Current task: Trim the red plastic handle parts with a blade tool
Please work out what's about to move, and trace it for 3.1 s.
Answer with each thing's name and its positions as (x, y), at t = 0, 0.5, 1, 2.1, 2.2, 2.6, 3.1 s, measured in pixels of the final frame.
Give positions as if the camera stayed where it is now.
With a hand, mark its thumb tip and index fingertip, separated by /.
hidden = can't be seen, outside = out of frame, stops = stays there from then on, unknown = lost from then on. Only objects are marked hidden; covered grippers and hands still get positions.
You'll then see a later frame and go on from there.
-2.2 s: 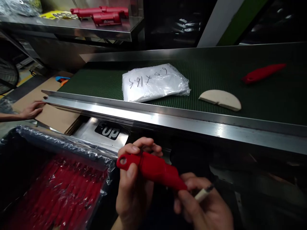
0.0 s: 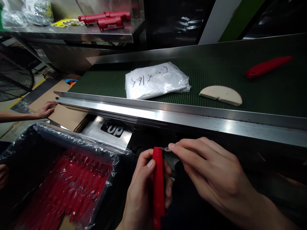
red plastic handle part: (159, 184) (159, 185) (155, 176) (155, 186) (155, 186) (153, 193) (158, 196)
cream-handled blade tool: (169, 149) (169, 150) (181, 168) (189, 159) (190, 158) (191, 162) (192, 159)
left hand: (152, 159)/(161, 156) (153, 160)/(161, 155) (152, 152)/(156, 149) (167, 171)/(159, 160) (167, 174)/(161, 163) (156, 171)/(166, 167) (162, 186)/(177, 179)
right hand: (186, 159)/(170, 147) (186, 160)/(171, 148) (187, 178)/(167, 166) (195, 168)/(174, 158) (196, 165)/(176, 155) (195, 173)/(177, 163) (195, 165)/(177, 153)

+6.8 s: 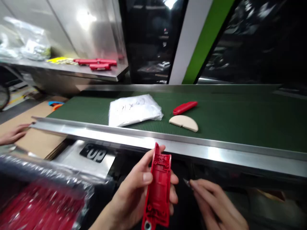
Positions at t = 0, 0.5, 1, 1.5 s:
red plastic handle part: (159, 188) (117, 220) (116, 223) (113, 225)
cream-handled blade tool: (189, 183) (157, 187) (135, 184) (130, 188)
left hand: (152, 175)/(164, 149) (116, 210)/(127, 181) (123, 206)/(128, 191) (120, 208)/(127, 194)
right hand: (196, 199)/(186, 187) (166, 197)/(154, 188) (150, 193)/(132, 183) (148, 195)/(127, 186)

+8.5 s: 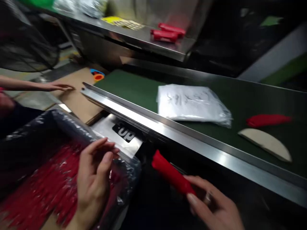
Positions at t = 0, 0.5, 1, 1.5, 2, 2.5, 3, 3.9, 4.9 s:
red plastic handle part: (173, 175) (203, 227) outside (200, 221) outside outside outside outside outside
cream-handled blade tool: (208, 198) (243, 204) (228, 205) outside (259, 226) (257, 222) outside (251, 226) (247, 220)
left hand: (112, 151)/(106, 140) (192, 191)/(200, 182) (193, 196)/(205, 193) (191, 179)/(201, 185) outside/(204, 207) outside/(211, 217) outside/(222, 226) (186, 221)/outside (196, 218)/outside
right hand: (186, 196)/(184, 182) (254, 221)/(241, 201) (248, 225)/(234, 205) outside outside/(240, 218) (250, 229)/(235, 209) outside outside outside

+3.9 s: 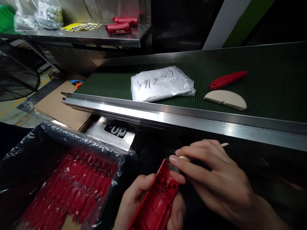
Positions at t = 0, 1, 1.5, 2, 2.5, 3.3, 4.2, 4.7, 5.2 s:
red plastic handle part: (156, 201) (144, 198) (145, 164) (144, 160) (131, 157) (141, 158) (138, 147) (131, 148) (123, 149)
cream-handled blade tool: (186, 158) (185, 153) (178, 191) (188, 180) (280, 95) (261, 103) stops
left hand: (151, 174)/(172, 182) (151, 166)/(176, 173) (136, 141)/(150, 130) (135, 139)/(148, 130) (130, 139)/(135, 131) (121, 150)/(128, 153) (120, 146)/(128, 146) unknown
right hand: (193, 168)/(174, 162) (199, 165)/(184, 155) (177, 202)/(155, 196) (190, 190)/(167, 186) (270, 101)/(257, 86) (165, 164)/(158, 153) (150, 159)/(150, 152) (172, 86)/(172, 88) (155, 109)/(159, 119)

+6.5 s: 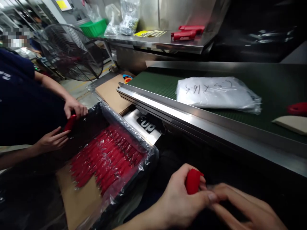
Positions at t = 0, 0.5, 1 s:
red plastic handle part: (193, 181) (164, 169) (158, 167)
small clear plastic bag: (211, 190) (196, 162) (191, 166)
left hand: (225, 203)/(206, 185) (174, 158)/(170, 150) (170, 157)/(166, 151)
right hand: (214, 204)/(218, 215) (221, 162)/(213, 149) (223, 163)/(212, 160)

